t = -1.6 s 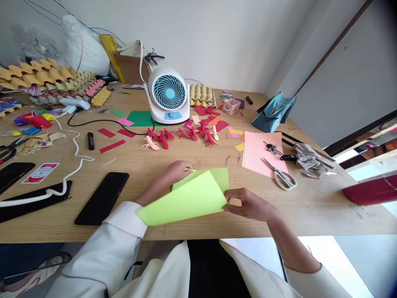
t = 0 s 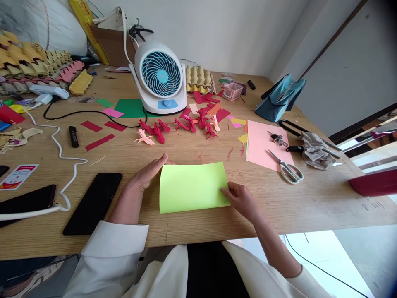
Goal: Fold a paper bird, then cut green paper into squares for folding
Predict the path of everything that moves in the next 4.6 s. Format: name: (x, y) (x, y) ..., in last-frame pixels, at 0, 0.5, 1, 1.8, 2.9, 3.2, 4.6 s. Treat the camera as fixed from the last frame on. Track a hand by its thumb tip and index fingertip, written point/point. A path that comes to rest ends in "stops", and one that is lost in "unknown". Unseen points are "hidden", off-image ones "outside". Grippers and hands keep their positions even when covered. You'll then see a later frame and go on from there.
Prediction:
lime green paper sheet: (194, 187) (195, 184) (198, 178) (197, 177) (199, 177) stops
left hand: (168, 153)/(178, 168) (181, 168)/(178, 171) (179, 165)/(176, 169) (178, 162)/(175, 164) (180, 161)/(180, 157) (180, 161)/(180, 160) (179, 162)/(179, 156)
right hand: (222, 189)/(232, 197) (223, 182)/(225, 183) (218, 159)/(222, 163) (218, 159)/(221, 157) (221, 158)/(224, 164) (221, 157)/(225, 164) (220, 161)/(224, 165)

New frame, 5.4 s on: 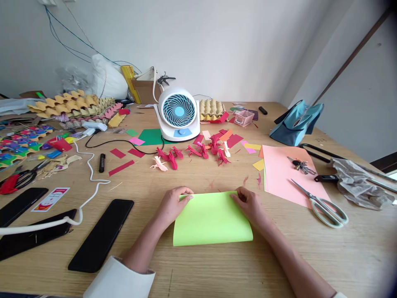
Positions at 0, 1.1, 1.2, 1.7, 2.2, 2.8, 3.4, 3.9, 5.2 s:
left hand: (191, 195)/(193, 196) (192, 194)/(199, 192) (194, 194)/(205, 194) (217, 211)/(212, 206) (225, 216)/(214, 209) (209, 212)/(215, 208) (214, 212)/(216, 206) (219, 218)/(217, 207) (228, 258)/(220, 230)
right hand: (233, 193)/(240, 199) (234, 195)/(233, 191) (233, 195)/(231, 196) (232, 194)/(228, 199) (230, 201)/(229, 206) (220, 212)/(215, 203) (224, 212)/(215, 203) (214, 197)/(206, 199) (213, 197)/(204, 201)

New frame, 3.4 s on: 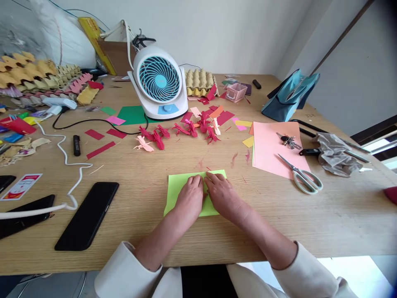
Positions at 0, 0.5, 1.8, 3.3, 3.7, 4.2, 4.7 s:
left hand: (202, 190)/(204, 185) (207, 195)/(206, 185) (215, 228)/(208, 205) (193, 237)/(191, 214) (182, 253)/(177, 221) (191, 205)/(204, 196) (208, 231)/(210, 198)
right hand: (212, 189)/(203, 182) (202, 176)/(194, 179) (201, 176)/(192, 180) (193, 183)/(191, 183) (193, 184)/(191, 183) (194, 183)/(191, 183) (200, 179)/(189, 182)

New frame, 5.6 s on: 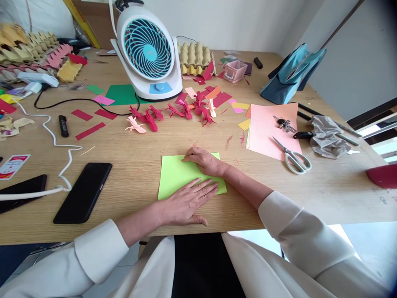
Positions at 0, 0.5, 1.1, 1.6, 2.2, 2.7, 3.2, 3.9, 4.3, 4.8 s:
lime green paper sheet: (192, 174) (191, 176) (193, 176) (194, 169) (191, 176) (195, 174) (193, 177) (193, 173) (191, 160) (195, 158)
left hand: (209, 229)/(220, 190) (226, 233)/(235, 196) (179, 236)/(175, 196) (177, 236)/(175, 198) (181, 211)/(179, 193) (198, 181)/(197, 162) (186, 173)/(175, 156) (182, 167)/(178, 157) (182, 176)/(187, 170) (183, 159)/(179, 170)
right hand: (194, 160)/(182, 163) (195, 161)/(182, 164) (196, 160)/(183, 163) (170, 203)/(167, 181) (201, 186)/(201, 165) (201, 185)/(203, 165) (212, 184)/(213, 164) (217, 188)/(209, 180) (219, 163)/(214, 164) (207, 157)/(203, 162)

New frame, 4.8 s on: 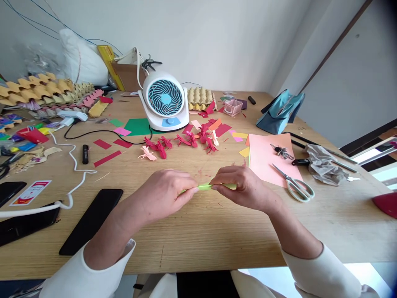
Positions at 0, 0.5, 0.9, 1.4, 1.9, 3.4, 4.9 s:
lime green paper sheet: (205, 187) (208, 168) (208, 170) (203, 180) (204, 166) (201, 184) (198, 178)
left hand: (194, 188)/(190, 198) (162, 148)/(177, 150) (192, 173)/(195, 168) (195, 181)/(195, 174) (190, 179)/(194, 175) (197, 179)/(195, 181) (191, 177)/(195, 174)
right hand: (215, 186)/(211, 190) (229, 164)/(224, 170) (228, 164)/(225, 169) (217, 178)/(213, 175) (218, 178)/(215, 172) (213, 178)/(212, 180) (212, 178)/(209, 184)

